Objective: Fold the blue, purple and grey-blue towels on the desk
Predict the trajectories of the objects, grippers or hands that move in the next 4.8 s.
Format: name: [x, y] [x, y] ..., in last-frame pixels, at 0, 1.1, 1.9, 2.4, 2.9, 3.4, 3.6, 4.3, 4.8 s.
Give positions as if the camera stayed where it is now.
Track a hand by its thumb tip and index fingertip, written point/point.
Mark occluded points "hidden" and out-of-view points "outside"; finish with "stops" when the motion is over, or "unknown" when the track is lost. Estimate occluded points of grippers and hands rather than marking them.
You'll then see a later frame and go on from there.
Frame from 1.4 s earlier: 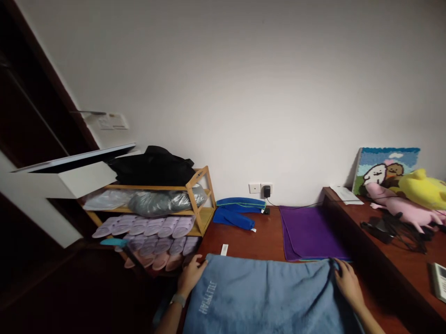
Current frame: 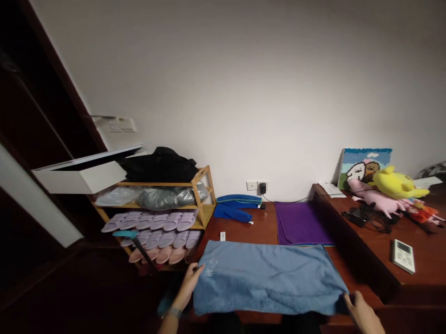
grey-blue towel: [268, 276] [265, 277] [266, 270] [263, 268] [263, 267] [264, 265] [261, 267] [263, 267] [265, 267]
left hand: [204, 263]/[202, 265] [198, 277]/[196, 268] unknown
right hand: [344, 291]/[347, 299] [317, 247]/[318, 245] [316, 235]/[318, 238] [302, 249]/[301, 241] [304, 239]/[303, 240] [304, 236]/[304, 237] [301, 239]/[299, 234] [291, 244]/[293, 236] [310, 245]/[312, 238]

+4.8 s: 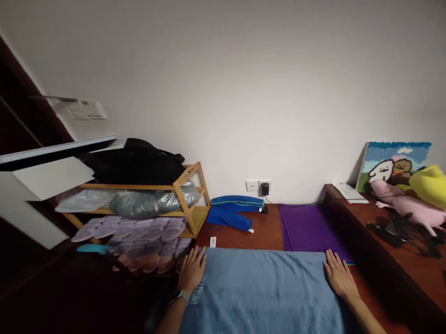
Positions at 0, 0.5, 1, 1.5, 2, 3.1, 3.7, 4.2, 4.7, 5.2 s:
grey-blue towel: [268, 290] [269, 304] [268, 304] [268, 306] [267, 292] [267, 286] [268, 288] [266, 287] [265, 290] [271, 302]
left hand: [203, 257]/[204, 247] [200, 293]/[202, 276] [199, 290]/[201, 275] [194, 291]/[196, 277] [203, 256]/[206, 249] [200, 258]/[204, 249] [208, 259]/[209, 248] [208, 257]/[208, 246] [204, 257]/[205, 247] [195, 297]/[199, 280]
right hand: [325, 263]/[325, 251] [257, 292]/[258, 272] [351, 313]/[350, 293] [325, 294]/[322, 278] [322, 260]/[322, 261] [325, 256]/[327, 257] [251, 265]/[249, 250] [313, 259]/[313, 247] [320, 262]/[321, 248] [253, 302]/[254, 280]

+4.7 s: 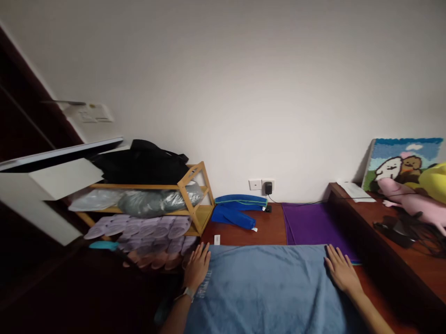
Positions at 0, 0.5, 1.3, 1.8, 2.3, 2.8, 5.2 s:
grey-blue towel: [269, 288] [275, 300] [271, 296] [276, 303] [276, 299] [275, 290] [232, 292]
left hand: [209, 254]/[210, 244] [201, 293]/[204, 277] [201, 290]/[203, 275] [188, 298]/[192, 283] [187, 299]/[191, 284] [212, 266]/[213, 254] unknown
right hand: [325, 260]/[325, 247] [257, 299]/[258, 278] [349, 315]/[347, 293] [282, 315]/[281, 290] [316, 310]/[316, 287] [304, 311]/[299, 287] [219, 235]/[214, 236]

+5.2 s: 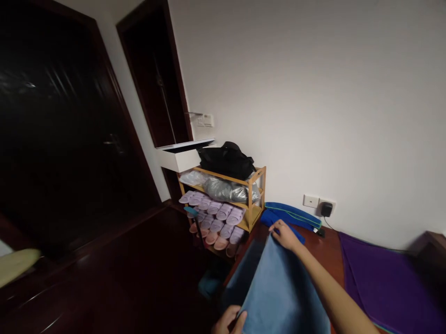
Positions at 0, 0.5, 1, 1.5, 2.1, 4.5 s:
grey-blue towel: [282, 292] [267, 286] [262, 286] [293, 320] outside [286, 304]
right hand: [274, 233]/[269, 232] [254, 244]/[249, 241] [264, 239]/[261, 238] [365, 254]/[348, 242] outside [305, 260]/[305, 257]

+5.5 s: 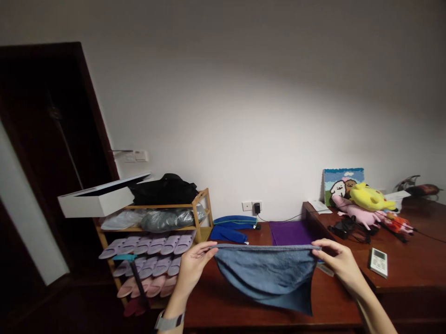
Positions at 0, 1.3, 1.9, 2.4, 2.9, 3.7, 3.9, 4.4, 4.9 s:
grey-blue towel: [270, 274] [281, 273] [308, 275] [249, 284] [245, 288] stops
left hand: [218, 247]/[216, 244] [234, 238]/[234, 237] [259, 267]/[255, 272] unknown
right hand: [313, 249]/[311, 245] [322, 241]/[321, 240] [316, 223]/[318, 221] [225, 246]/[228, 242] [258, 257]/[255, 253] [262, 258]/[264, 250] stops

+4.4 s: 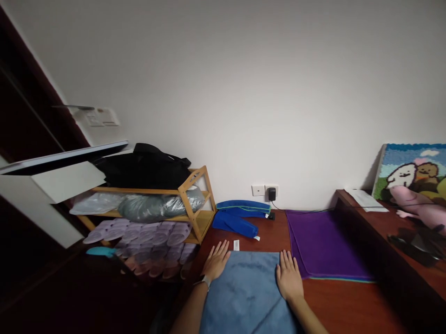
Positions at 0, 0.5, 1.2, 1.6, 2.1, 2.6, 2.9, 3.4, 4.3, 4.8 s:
left hand: [228, 252]/[229, 242] [276, 276]/[277, 259] [232, 255]/[232, 244] [276, 274]/[276, 257] [232, 260]/[231, 246] [242, 263]/[241, 246] [271, 291]/[270, 270] [239, 299]/[240, 275] [217, 328]/[215, 299] outside/[257, 310]
right hand: [278, 266]/[281, 252] [279, 268]/[281, 254] [278, 266]/[282, 253] [280, 267]/[282, 253] [279, 267]/[282, 252] [279, 272]/[281, 256] [276, 289]/[279, 272] [282, 309]/[283, 286] outside/[289, 307] outside/[288, 311]

